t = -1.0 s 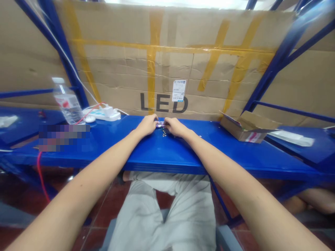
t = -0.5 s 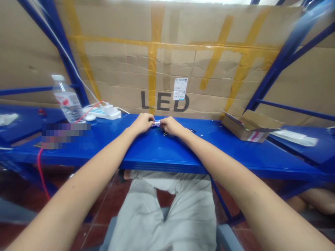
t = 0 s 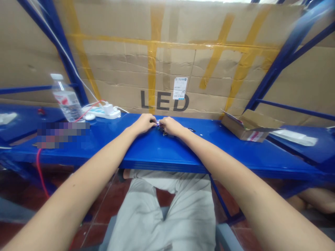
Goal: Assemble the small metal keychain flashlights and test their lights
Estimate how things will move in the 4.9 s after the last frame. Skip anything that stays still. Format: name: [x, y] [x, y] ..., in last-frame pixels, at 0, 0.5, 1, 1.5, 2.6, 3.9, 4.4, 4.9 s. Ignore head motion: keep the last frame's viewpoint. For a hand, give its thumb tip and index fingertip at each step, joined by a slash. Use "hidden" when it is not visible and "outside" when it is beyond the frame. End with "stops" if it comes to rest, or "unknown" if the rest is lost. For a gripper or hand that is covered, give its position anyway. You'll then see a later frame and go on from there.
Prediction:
green metal keychain flashlight: hidden [156, 116] [159, 118] [157, 121] [155, 124] [157, 123] stops
left hand: [156, 124]/[158, 125] [158, 118]/[157, 115] [154, 103]/[158, 112] [146, 99]/[159, 110] [150, 111]/[157, 114] [148, 107]/[160, 112] stops
right hand: [165, 126]/[161, 128] [163, 122]/[162, 118] [164, 120]/[161, 121] [162, 122]/[158, 122] [161, 126]/[157, 124] [162, 125]/[159, 124] [162, 124]/[159, 124] [162, 123]/[156, 120]

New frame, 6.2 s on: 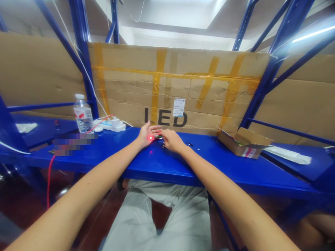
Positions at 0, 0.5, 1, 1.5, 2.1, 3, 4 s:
dark metal flashlight body: [189, 144] hidden hidden hidden hidden hidden [177, 134]
left hand: [149, 121]/[161, 126] [161, 137]/[161, 137] [158, 140]/[156, 140] [147, 133]/[146, 134] [139, 146]/[139, 141] [144, 140]/[145, 140] [153, 135]/[152, 134]
right hand: [163, 137]/[157, 135] [166, 137]/[164, 135] [165, 139]/[165, 141] [174, 133]/[172, 136] [176, 133]/[175, 136] [188, 146]/[188, 145] [177, 136]/[175, 136]

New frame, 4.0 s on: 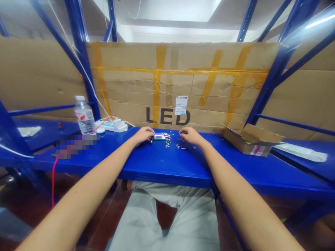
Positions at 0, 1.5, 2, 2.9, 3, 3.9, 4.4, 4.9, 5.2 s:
dark metal flashlight body: [181, 133] [176, 131] [175, 133] [169, 141] [170, 138] [171, 135] stops
left hand: [155, 135]/[154, 133] [161, 141]/[171, 143] [158, 141]/[163, 143] [157, 141]/[159, 142] [161, 135]/[163, 134] [168, 135]/[171, 135] stops
right hand: [181, 135]/[179, 135] [175, 135]/[177, 136] [174, 137]/[175, 137] [168, 145]/[166, 143] [170, 140]/[167, 138] [172, 136]/[168, 134] stops

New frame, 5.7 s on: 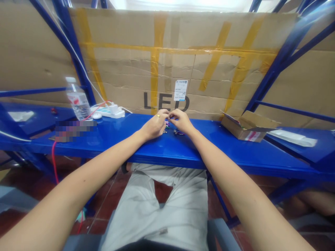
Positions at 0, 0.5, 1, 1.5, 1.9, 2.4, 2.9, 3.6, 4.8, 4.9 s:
dark metal flashlight body: [170, 116] [171, 118] [169, 124] [168, 125] [168, 124] [167, 128] [168, 124] stops
left hand: [165, 122]/[171, 119] [157, 123]/[160, 121] [157, 129]/[158, 131] [155, 129]/[157, 131] [155, 130]/[158, 129] [157, 127]/[159, 127] [165, 124]/[166, 124] [164, 124]/[165, 122] [163, 127]/[171, 119] [162, 127]/[171, 119]
right hand: [170, 119]/[167, 118] [172, 120]/[168, 118] [169, 128]/[168, 126] [169, 126]/[166, 125] [168, 127]/[168, 126] [169, 129]/[165, 127] [170, 126]/[165, 127] [169, 125]/[164, 124] stops

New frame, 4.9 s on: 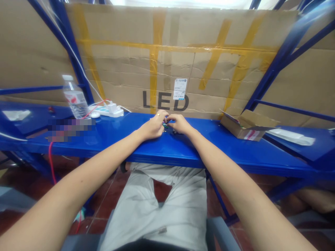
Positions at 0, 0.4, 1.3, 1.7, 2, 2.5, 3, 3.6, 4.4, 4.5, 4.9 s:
dark metal flashlight body: [167, 121] [167, 120] [166, 126] [167, 124] [167, 123] [162, 120] [158, 115] [162, 119] stops
left hand: [162, 126]/[170, 118] [159, 126]/[160, 125] [159, 128]/[161, 128] [165, 124]/[167, 122] [165, 124]/[166, 121] [165, 121]/[164, 119] [161, 116]/[160, 114] [165, 122]/[165, 120] [165, 123]/[165, 123] stops
right hand: [169, 124]/[164, 123] [168, 124]/[166, 122] [169, 128]/[165, 127] [168, 128]/[164, 126] [168, 128]/[165, 127] [165, 125]/[162, 124] [175, 129]/[174, 130] [170, 117]/[169, 117] [168, 122]/[167, 124] stops

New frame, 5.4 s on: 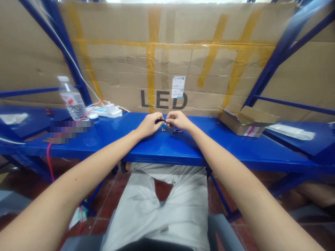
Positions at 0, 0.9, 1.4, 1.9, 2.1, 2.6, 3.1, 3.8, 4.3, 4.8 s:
left hand: [164, 122]/[163, 122] [164, 122]/[164, 123] [165, 120]/[161, 120] [165, 122]/[162, 124] [166, 122]/[163, 123] [163, 121]/[163, 118] [165, 122]/[168, 122] [166, 124]/[169, 126] [164, 119]/[164, 117] [167, 116]/[162, 116]
right hand: [165, 121]/[167, 122] [164, 122]/[168, 122] [167, 119]/[166, 121] [166, 122]/[168, 122] [166, 121]/[168, 122] [181, 129]/[180, 127] [176, 124]/[173, 123] [174, 125]/[170, 127] [173, 120]/[171, 120] [164, 120]/[165, 119]

